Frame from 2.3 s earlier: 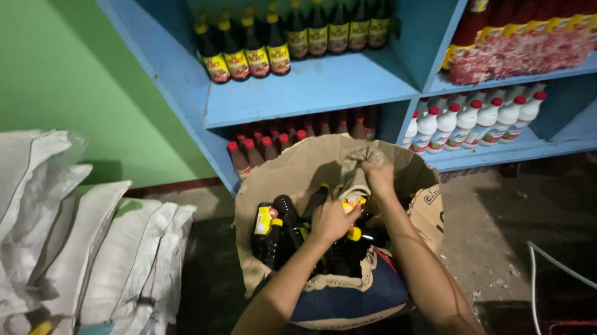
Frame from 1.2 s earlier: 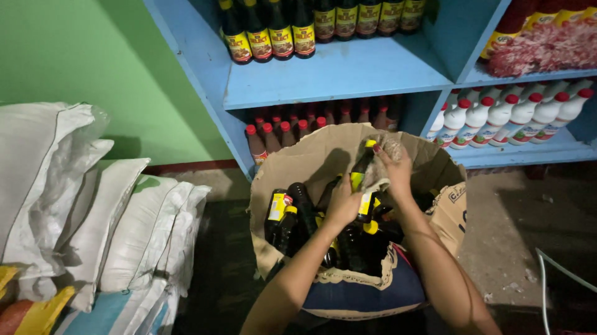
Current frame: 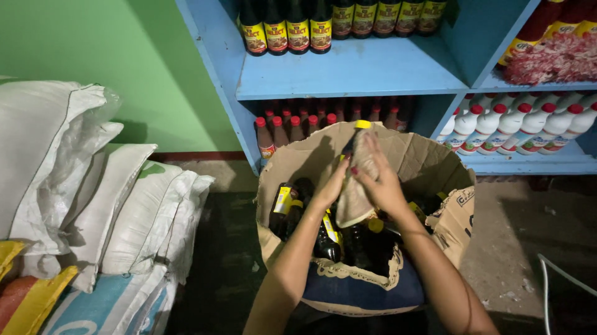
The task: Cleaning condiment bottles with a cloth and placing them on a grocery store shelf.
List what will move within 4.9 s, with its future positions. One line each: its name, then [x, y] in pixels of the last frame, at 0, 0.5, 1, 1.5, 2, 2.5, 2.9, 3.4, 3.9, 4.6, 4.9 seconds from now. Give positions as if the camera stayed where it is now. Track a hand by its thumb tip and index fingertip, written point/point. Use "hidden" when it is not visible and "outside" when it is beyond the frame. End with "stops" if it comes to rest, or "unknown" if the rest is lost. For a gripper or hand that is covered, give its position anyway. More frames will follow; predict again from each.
dark sauce bottle with yellow cap: [351, 166] [321, 145] [330, 152] [352, 153] [321, 146] [342, 153] [330, 147] [323, 156] [346, 153] stops
beige cloth: [356, 184] [348, 192] [338, 188] [359, 187] [338, 198] [344, 197] [342, 199] [337, 185] [368, 192] [379, 199] [378, 191]
left hand: [351, 155]/[349, 155] [317, 142]/[319, 145] [327, 145]/[323, 144] [356, 160]/[343, 142] [314, 139]/[303, 141] [335, 151]/[338, 144] [318, 144]/[324, 140] [314, 139]/[315, 140] [353, 156]/[342, 145] [356, 174]/[343, 148] [348, 153]/[338, 148]
right hand: [352, 169]/[361, 138] [339, 199]/[341, 189] [334, 196]/[331, 157] [367, 162]/[367, 157] [324, 189]/[344, 168] [331, 182]/[360, 153] [344, 176]/[343, 173] [323, 197]/[331, 152] [374, 167]/[377, 158] [374, 180]/[381, 151] [384, 156]/[374, 162]

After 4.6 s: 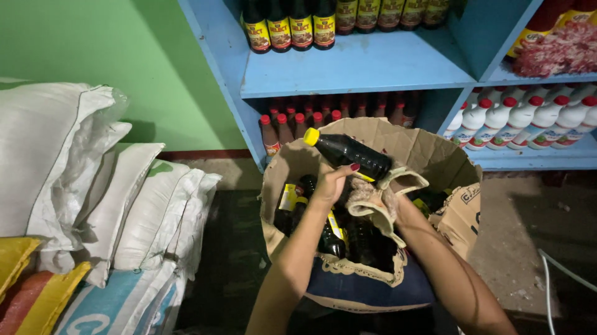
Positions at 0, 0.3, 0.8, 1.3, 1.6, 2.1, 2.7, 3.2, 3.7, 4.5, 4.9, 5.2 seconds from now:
dark sauce bottle with yellow cap: [352, 154] [349, 153] [363, 158] [350, 155] [333, 152] [371, 172] [372, 191] [386, 190] [393, 186] [380, 177] [394, 191] [399, 194]
beige cloth: [382, 195] [382, 187] [391, 175] [388, 167] [365, 175] [393, 181] [402, 168] [413, 164] [406, 164] [401, 167] [414, 163] [417, 166]
left hand: [359, 170]/[346, 144] [351, 149]/[341, 144] [377, 172]/[355, 147] [368, 166]/[338, 147] [353, 153]/[324, 143] [383, 173]/[363, 160] [385, 178]/[376, 177] [390, 195]/[391, 195] [382, 180]/[403, 191] [384, 200]/[367, 177] [387, 184]/[402, 199] [394, 187]/[411, 202]
right hand: [378, 177]/[385, 147] [388, 152]/[377, 158] [405, 140]/[390, 146] [381, 149]/[397, 147] [360, 170]/[374, 159] [396, 151]/[409, 136] [394, 154]/[400, 150] [415, 156]/[407, 147] [417, 177]/[418, 153] [394, 152]/[393, 153] [420, 153]/[413, 156] [434, 159]/[427, 160]

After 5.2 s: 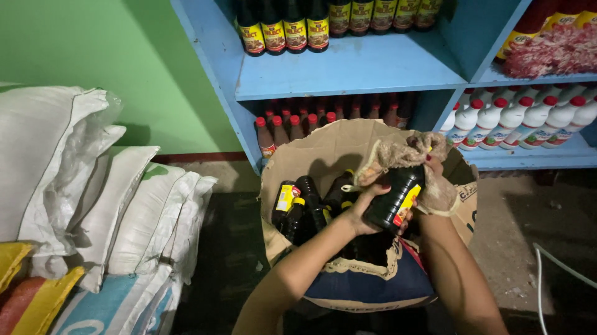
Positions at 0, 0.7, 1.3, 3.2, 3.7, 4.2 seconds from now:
dark sauce bottle with yellow cap: [397, 192] [378, 178] [381, 187] [388, 190] [388, 186] [372, 177]
beige cloth: [414, 165] [398, 165] [401, 162] [412, 162] [412, 162] [392, 167]
left hand: [392, 185]/[409, 199] [388, 200]/[367, 172] [400, 198]/[387, 193] [384, 188]/[395, 203] [403, 204]/[392, 190] [385, 187]/[373, 177]
right hand: [431, 158]/[424, 158] [389, 148]/[399, 149] [395, 148]/[396, 149] [416, 150]/[415, 142] [403, 147]/[404, 140] [389, 163]/[389, 155]

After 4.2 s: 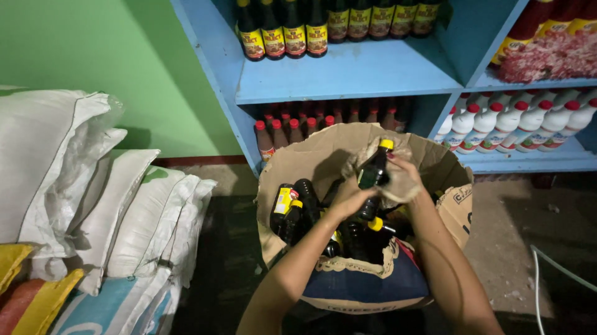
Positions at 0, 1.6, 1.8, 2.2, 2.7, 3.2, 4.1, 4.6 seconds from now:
dark sauce bottle with yellow cap: [372, 180] [384, 185] [389, 184] [344, 153] [377, 173] [376, 175] [354, 158] [342, 160]
beige cloth: [392, 169] [409, 164] [415, 166] [393, 169] [389, 195] [398, 175] [381, 194] [340, 199]
left hand: [385, 190]/[373, 180] [377, 170]/[390, 193] [376, 169]/[396, 193] [365, 167]/[354, 151] [382, 185]/[371, 156] [387, 189]/[374, 158] [373, 173]/[350, 153] [344, 159]/[328, 157]
right hand: [389, 166]/[388, 157] [400, 164]/[404, 163] [409, 160]/[409, 142] [391, 152]/[402, 142] [401, 163]/[411, 159] [408, 200]/[414, 201] [367, 165]/[374, 165] [343, 176]/[361, 140]

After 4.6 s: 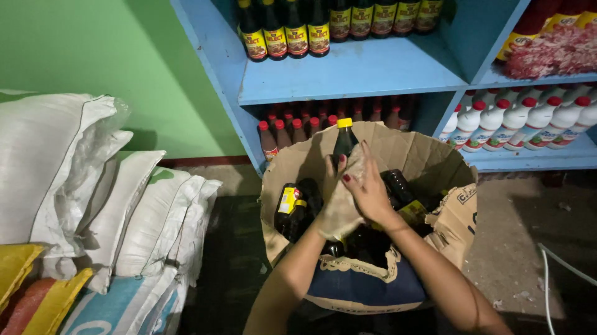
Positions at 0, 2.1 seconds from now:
dark sauce bottle with yellow cap: [345, 158] [385, 198]
beige cloth: [343, 197] [415, 176]
left hand: [347, 157]/[331, 155] [397, 171]/[394, 194]
right hand: [346, 174]/[364, 138] [413, 161]/[415, 135]

